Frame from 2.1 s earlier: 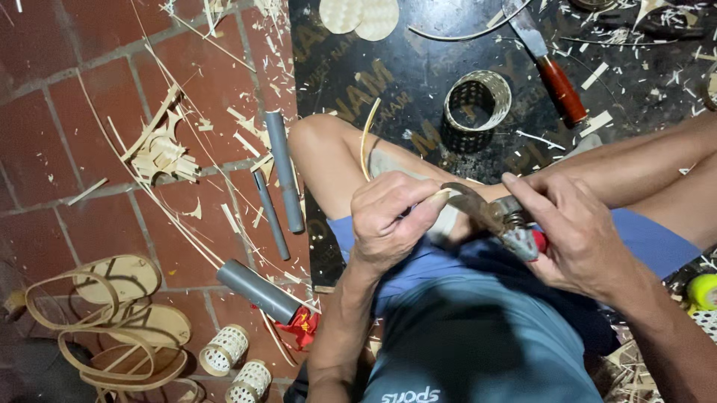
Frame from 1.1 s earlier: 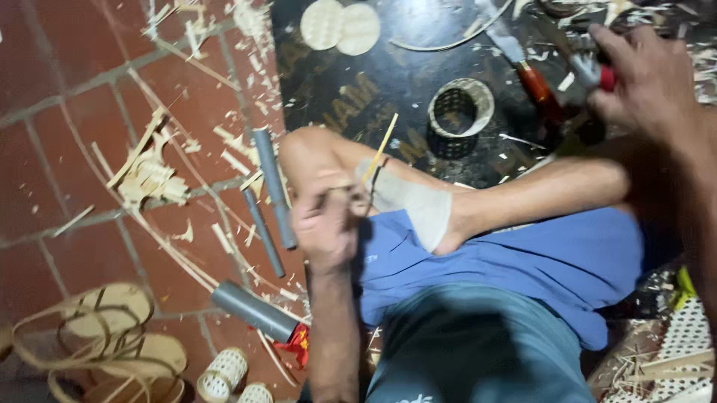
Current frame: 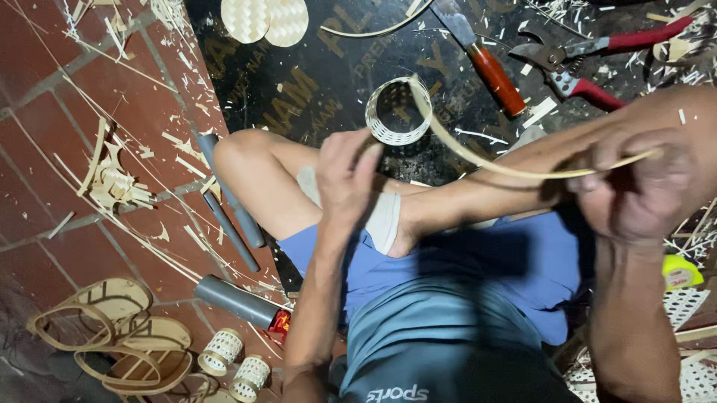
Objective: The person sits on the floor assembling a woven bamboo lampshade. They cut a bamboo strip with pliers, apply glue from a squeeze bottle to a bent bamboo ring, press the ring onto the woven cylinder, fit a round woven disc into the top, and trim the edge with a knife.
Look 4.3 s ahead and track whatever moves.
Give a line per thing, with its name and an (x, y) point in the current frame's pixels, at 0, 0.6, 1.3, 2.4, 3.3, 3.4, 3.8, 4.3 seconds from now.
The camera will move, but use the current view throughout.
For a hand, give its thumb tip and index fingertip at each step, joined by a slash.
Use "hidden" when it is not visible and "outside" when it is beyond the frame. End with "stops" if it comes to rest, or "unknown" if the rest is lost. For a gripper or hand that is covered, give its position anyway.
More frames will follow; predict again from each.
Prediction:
thin curved bamboo strip: (518, 174) (546, 176) (545, 167) (402, 130) (402, 85) stops
woven bamboo cylinder: (399, 112) (398, 109) (407, 121) (393, 132) (397, 116) stops
left hand: (376, 148)/(371, 130) (400, 150)/(406, 138) (382, 132)/(383, 130) (387, 211)/(389, 199) (396, 155)/(402, 140) (400, 150)/(403, 138) (397, 141)/(398, 144) (388, 152)/(398, 141)
right hand: (656, 160)/(627, 170) (700, 174)/(674, 186) (698, 163)/(671, 174) (450, 191)/(444, 175) (434, 156)/(420, 141) (434, 159)/(421, 142) (434, 156)/(419, 143) (421, 150)/(407, 133)

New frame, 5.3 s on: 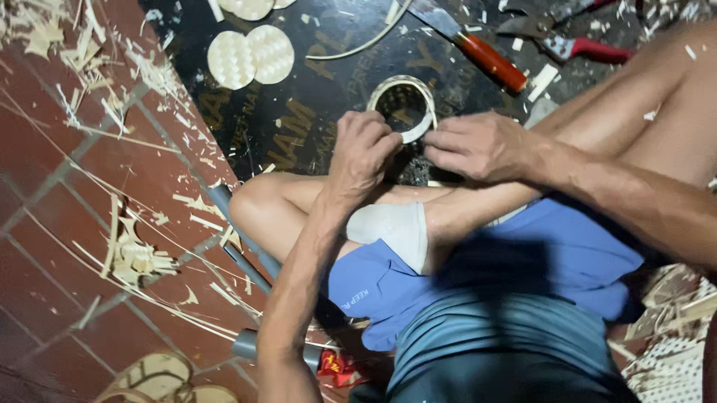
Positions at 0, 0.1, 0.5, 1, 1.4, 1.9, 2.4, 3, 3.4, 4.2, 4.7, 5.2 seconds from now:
thin curved bamboo strip: (402, 79) (404, 81) (404, 90) (399, 85) (397, 90) (380, 93) (379, 92) (378, 90) (378, 149) (347, 204) hidden hidden
woven bamboo cylinder: (401, 110) (402, 110) (401, 117) (398, 116) (395, 119) (390, 119) (389, 117) (387, 117) (379, 188) (353, 236) (352, 237) (355, 231)
left hand: (397, 149)/(399, 139) (396, 149)/(398, 140) (395, 156)/(398, 146) (395, 156)/(397, 147) (391, 157)/(380, 154) (394, 158)/(379, 157) (391, 157)/(394, 149) (384, 157)/(393, 149) (368, 239)/(380, 213) (378, 275)/(377, 253) (371, 278)/(373, 266) (363, 269)/(362, 270)
right hand: (447, 162)/(431, 148) (446, 162)/(429, 148) (440, 171)/(428, 154) (426, 160)/(420, 149) (398, 160)/(404, 154) (400, 142)/(404, 135) (401, 141)/(404, 139) (403, 148)/(411, 141) (415, 234)/(397, 215) (387, 208)/(390, 189) (417, 258)/(392, 249) (437, 246)/(407, 239)

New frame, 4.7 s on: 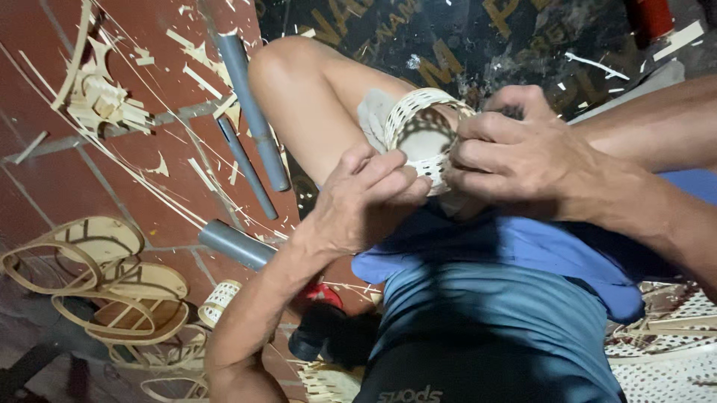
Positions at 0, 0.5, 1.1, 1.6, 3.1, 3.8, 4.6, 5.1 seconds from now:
woven bamboo cylinder: (430, 139) (445, 134) (439, 139) (441, 135) (451, 145) (465, 166) (457, 26) outside
flat bamboo ring: hidden hidden hidden hidden (519, 152) (474, 185) (463, 20) outside
left hand: (411, 200)/(423, 186) (411, 186)/(412, 186) (414, 211)/(403, 205) (425, 180)/(427, 170) (408, 167)/(408, 132) (444, 204)/(442, 191) (426, 30)/(431, 22) outside
right hand: (470, 194)/(447, 174) (494, 187)/(465, 169) (494, 202)/(471, 178) (479, 192)/(444, 168) (522, 197)/(532, 176) (543, 145)/(545, 109) (492, 25)/(510, 12) outside

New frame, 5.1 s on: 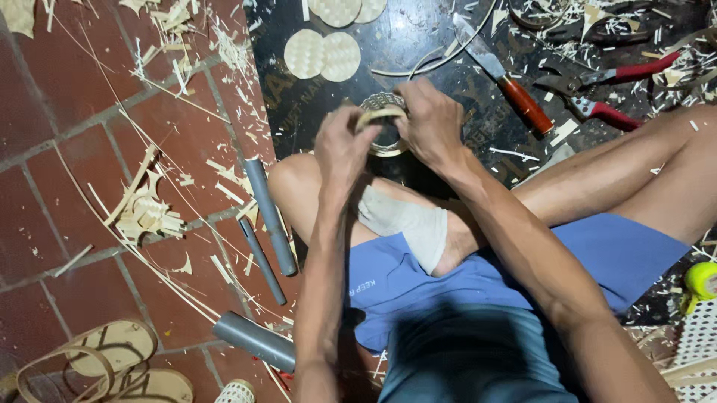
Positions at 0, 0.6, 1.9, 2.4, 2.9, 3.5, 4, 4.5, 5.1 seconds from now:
woven bamboo cylinder: (383, 124) (398, 134) stops
flat bamboo ring: (382, 114) (461, 193) (546, 191) (506, 167) (519, 102) (562, 175) (630, 180) (617, 168) (588, 179)
teal plastic clip: hidden hidden hidden hidden hidden (659, 221) (622, 226) stops
glue squeeze bottle with red cap: hidden hidden outside outside outside outside outside outside (699, 229)
left hand: (376, 126)/(365, 117) (438, 210)/(446, 207) (529, 227)/(531, 212) (505, 195)/(502, 182) (528, 141)/(521, 123) (557, 205)/(555, 183) (613, 216)/(610, 193) (620, 216)/(617, 195) (595, 229)/(594, 200)
right hand: (392, 110)/(398, 93) (445, 128)/(459, 127) (570, 209)/(567, 206) unknown

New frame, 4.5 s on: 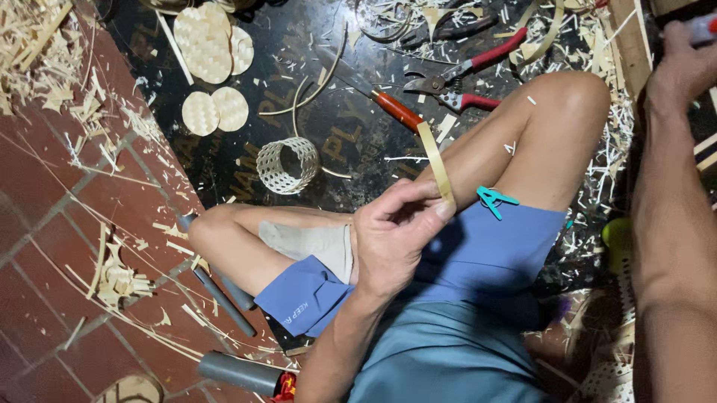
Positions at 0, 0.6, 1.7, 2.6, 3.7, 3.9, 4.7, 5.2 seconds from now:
flat bamboo ring: (436, 166) (406, 185) (396, 192) (399, 189) (403, 186) (403, 185) (382, 180) (356, 179)
glue squeeze bottle with red cap: (628, 103) (531, 202) (473, 219) (444, 219) (431, 205) (427, 205) (460, 173) (547, 51)
left hand: (447, 210)/(444, 190) (422, 229)/(417, 202) (414, 236)/(411, 210) (417, 231)/(415, 205) (409, 222)/(412, 192) (409, 224)/(411, 191) (391, 215)/(387, 183) (361, 208)/(355, 179)

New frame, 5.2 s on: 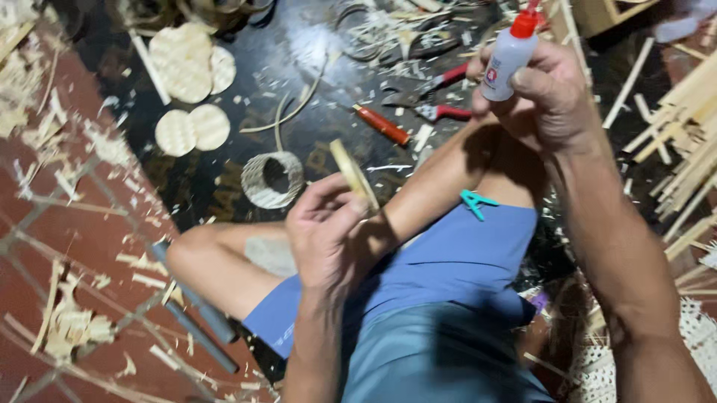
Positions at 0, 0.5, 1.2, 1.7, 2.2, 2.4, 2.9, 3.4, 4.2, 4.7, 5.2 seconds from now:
flat bamboo ring: (354, 177) (366, 150) (364, 132) (342, 122) (352, 109) (351, 109) (347, 112) (323, 131) (307, 141) (341, 161) (364, 180)
teal plastic clip: (476, 203) (476, 203) (476, 203) (476, 203) (476, 203) (476, 203) (476, 203) (476, 203) (476, 203) (468, 208) (400, 210)
glue squeeze bottle with red cap: (510, 58) hidden hidden hidden (429, 98) (418, 99) (436, 76) (639, 36) (598, 66) stops
left hand: (361, 203)/(352, 178) (370, 180)/(360, 154) (367, 159)/(356, 131) (350, 148)/(336, 119) (373, 146)/(361, 115) (373, 148)/(361, 117) (366, 148)/(354, 118) (330, 156)/(319, 135) (323, 167)/(309, 148) (357, 200)/(348, 174) (373, 222)/(375, 197)
right hand: (528, 79)/(497, 61) outside outside (579, 55)/outside (466, 110)/(419, 71) (460, 105)/(406, 72) (464, 90)/(429, 37) (623, 43)/(638, 23) (539, 181)/(554, 155) (470, 229)/(466, 196) (411, 234)/(395, 198)

